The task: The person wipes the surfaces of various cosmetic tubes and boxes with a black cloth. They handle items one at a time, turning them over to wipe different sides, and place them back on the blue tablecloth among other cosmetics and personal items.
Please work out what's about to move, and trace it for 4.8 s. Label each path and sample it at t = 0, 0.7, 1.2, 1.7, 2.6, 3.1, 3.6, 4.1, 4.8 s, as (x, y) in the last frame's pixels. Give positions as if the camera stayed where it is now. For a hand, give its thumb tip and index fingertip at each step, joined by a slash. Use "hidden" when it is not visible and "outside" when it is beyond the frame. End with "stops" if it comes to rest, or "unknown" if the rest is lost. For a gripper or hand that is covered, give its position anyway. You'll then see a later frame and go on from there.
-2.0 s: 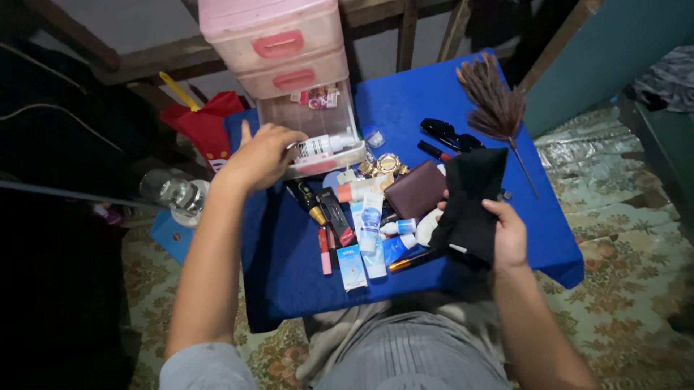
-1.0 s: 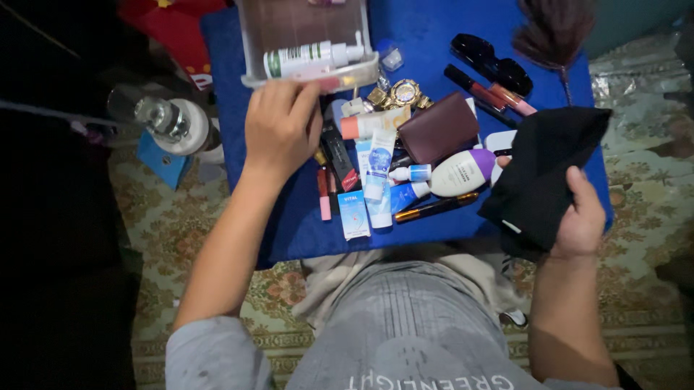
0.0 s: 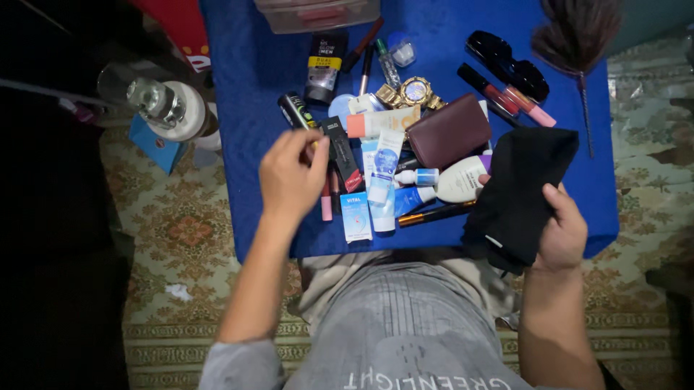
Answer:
black cloth: (518, 195) (535, 189) (537, 190) (502, 195) (422, 156) (459, 157) (381, 184) (385, 146) (375, 153)
long white and light blue box: (380, 195) (380, 195) (380, 195) (375, 193) (410, 202) (370, 173) (415, 139) (381, 194) (393, 128)
white tube with round blue label: (385, 166) (377, 160) (367, 148) (362, 155) stops
left hand: (325, 140)/(320, 138) (399, 209)/(382, 170) (367, 182)/(358, 154) (395, 227)/(388, 198) (385, 253)/(383, 243) (376, 213)/(371, 166) (371, 203)/(394, 180) (377, 182)/(389, 195) (371, 185)/(387, 165)
right hand: (550, 187)/(519, 152) (568, 186)/(545, 138) (569, 188)/(543, 141) (534, 185)/(496, 151) (456, 169)/(425, 162) (482, 175)/(475, 132) (396, 205)/(403, 166) (406, 177)/(405, 134) (395, 172)/(392, 141)

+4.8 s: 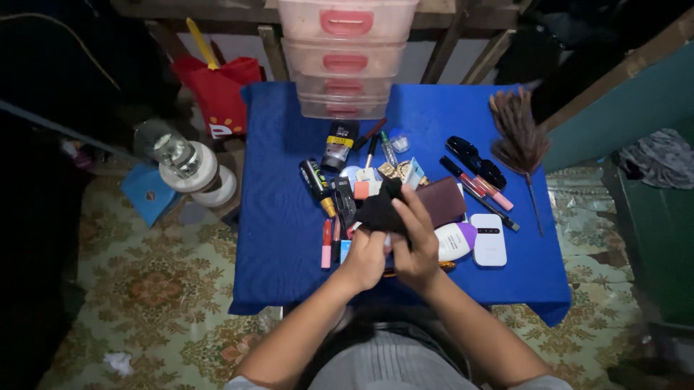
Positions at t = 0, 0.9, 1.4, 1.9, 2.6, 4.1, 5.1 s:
black cloth: (382, 212) (435, 191) (374, 219) (392, 198) (386, 197) (439, 235) (372, 259)
long white and light blue box: (407, 184) (394, 221) (402, 189) (413, 168) (404, 170) (394, 263) (396, 229)
left hand: (385, 229)/(394, 218) (393, 250)/(392, 210) (374, 236)/(384, 218) (380, 229)/(390, 219) (382, 223)/(388, 224) (388, 284)/(397, 271) (356, 267)/(376, 264)
right hand: (396, 229)/(397, 202) (420, 197)/(423, 171) (384, 242)/(392, 202) (406, 217)/(416, 181) (401, 218)/(409, 185) (425, 240)/(431, 206) (390, 269)/(393, 244)

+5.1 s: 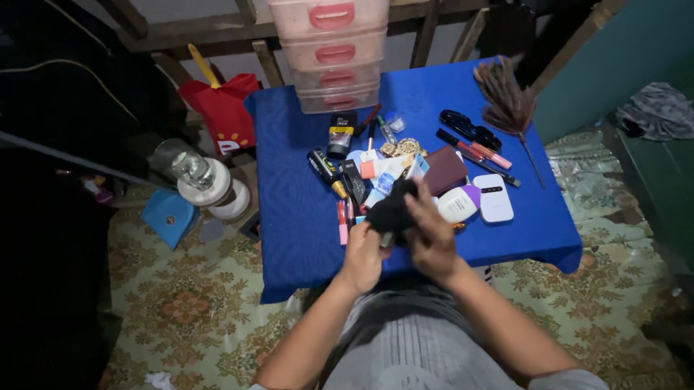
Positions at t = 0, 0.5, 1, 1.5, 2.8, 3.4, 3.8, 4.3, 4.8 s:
black cloth: (391, 211) (402, 171) (390, 183) (428, 146) (428, 162) (415, 144) (401, 155) (394, 171) (417, 139)
long white and light blue box: (410, 182) (389, 206) (414, 157) (402, 193) (405, 157) (400, 182) (403, 183) (406, 158) (402, 182)
left hand: (378, 222)/(396, 220) (383, 201)/(392, 212) (389, 191)/(400, 190) (401, 201)/(410, 186) (389, 188)/(392, 166) (401, 195)/(409, 179) (402, 192)/(409, 172) (379, 192)/(391, 195) (401, 200)/(407, 177)
right hand: (409, 221)/(408, 193) (409, 194)/(416, 163) (408, 201)/(410, 173) (427, 174)/(436, 145) (426, 183)/(440, 150) (422, 169)/(428, 141) (417, 172)/(418, 146) (412, 189)/(414, 165) (427, 159)/(431, 134)

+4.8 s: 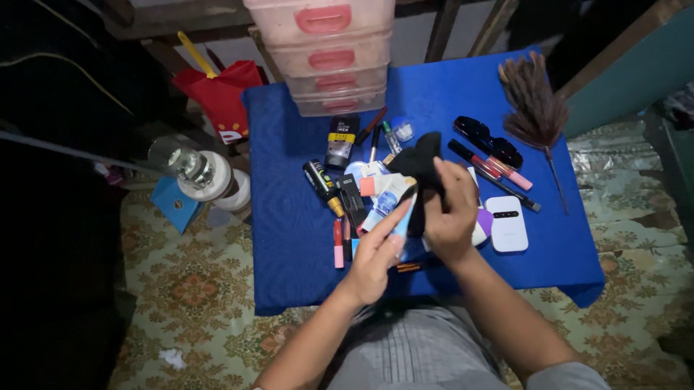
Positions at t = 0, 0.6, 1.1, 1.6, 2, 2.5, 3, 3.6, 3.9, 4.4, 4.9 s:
black cloth: (419, 171) (455, 190) (411, 204) (418, 198) (467, 191) (416, 214) (423, 195) (437, 187) (443, 197) (410, 195) (381, 216)
long white and light blue box: (399, 217) (410, 216) (401, 230) (407, 234) (419, 226) (426, 179) (414, 230) (409, 216) (397, 222) (392, 227) (410, 188)
left hand: (397, 241)/(407, 208) (401, 249)/(404, 211) (395, 231)/(408, 236) (403, 241)/(413, 215) (405, 258)/(410, 212) (405, 227)/(417, 201) (406, 235)/(418, 223) (396, 243)/(404, 215) (390, 248)/(394, 212) (384, 237)/(398, 220) (381, 227)/(390, 234)
right hand: (429, 194)/(434, 167) (444, 192)/(454, 157) (414, 219)/(423, 188) (423, 206)/(437, 175) (464, 201)/(460, 172) (445, 232)/(452, 196) (429, 218)/(433, 189) (444, 187)/(436, 163) (429, 197)/(442, 169) (412, 218)/(423, 184) (402, 229)/(397, 203)

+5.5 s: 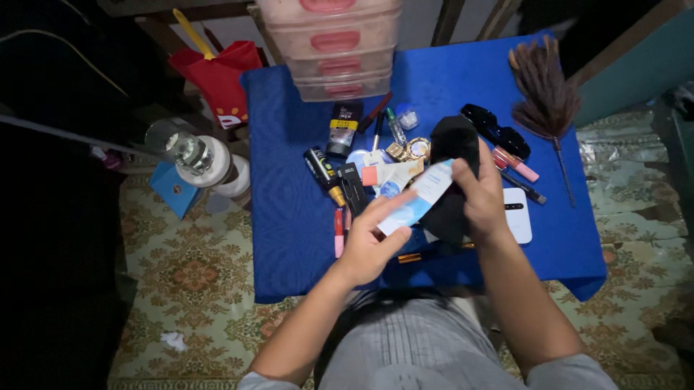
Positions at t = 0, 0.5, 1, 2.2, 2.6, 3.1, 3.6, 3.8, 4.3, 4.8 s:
black cloth: (453, 173) (446, 185) (395, 188) (390, 193) (389, 184) (451, 174) (417, 189) (415, 181) (390, 200) (383, 200)
long white and light blue box: (418, 198) (402, 176) (393, 210) (406, 166) (386, 215) (404, 205) (398, 181) (393, 213) (413, 166) (406, 167)
left hand: (407, 231)/(413, 193) (384, 204)/(395, 175) (385, 210)/(403, 209) (388, 213)/(400, 201) (382, 217)/(399, 202) (391, 235)/(389, 188) (381, 209)/(389, 181) (391, 224)/(403, 200) (386, 209)/(400, 214) (378, 216)/(390, 218)
right hand: (455, 166)/(453, 133) (439, 190)/(466, 152) (410, 203)/(416, 171) (408, 204)/(410, 178) (404, 194)/(407, 172) (441, 179)/(444, 145) (417, 216)/(429, 176) (423, 198)/(431, 161) (402, 220)/(403, 193) (396, 222)/(395, 192)

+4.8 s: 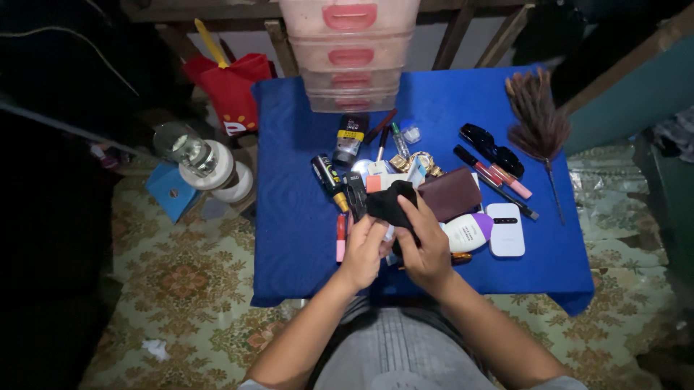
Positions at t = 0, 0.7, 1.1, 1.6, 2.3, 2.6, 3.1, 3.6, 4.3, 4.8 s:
black cloth: (390, 206) (400, 221) (424, 235) (438, 245) (460, 156) (448, 192) (435, 189) (402, 195) (403, 193) (525, 194)
long white and light blue box: (412, 178) (422, 190) (402, 264) (410, 292) (426, 209) (413, 210) (413, 209) (422, 171) (432, 172) (463, 219)
left hand: (384, 222)/(395, 225) (393, 229)/(401, 229) (391, 270)/(405, 253) (401, 309)/(412, 281) (408, 250)/(416, 217) (391, 242)/(396, 202) (403, 219)/(414, 201) (395, 211)/(411, 215) (398, 210)/(416, 209) (438, 246)/(451, 201)
right hand: (401, 227)/(403, 198) (410, 242)/(415, 214) (433, 250)/(440, 228) (443, 276)/(455, 247) (469, 181)/(462, 153) (444, 195)/(448, 161) (439, 204)/(457, 176) (418, 219)/(419, 196) (424, 210)/(418, 194) (511, 203)/(519, 164)

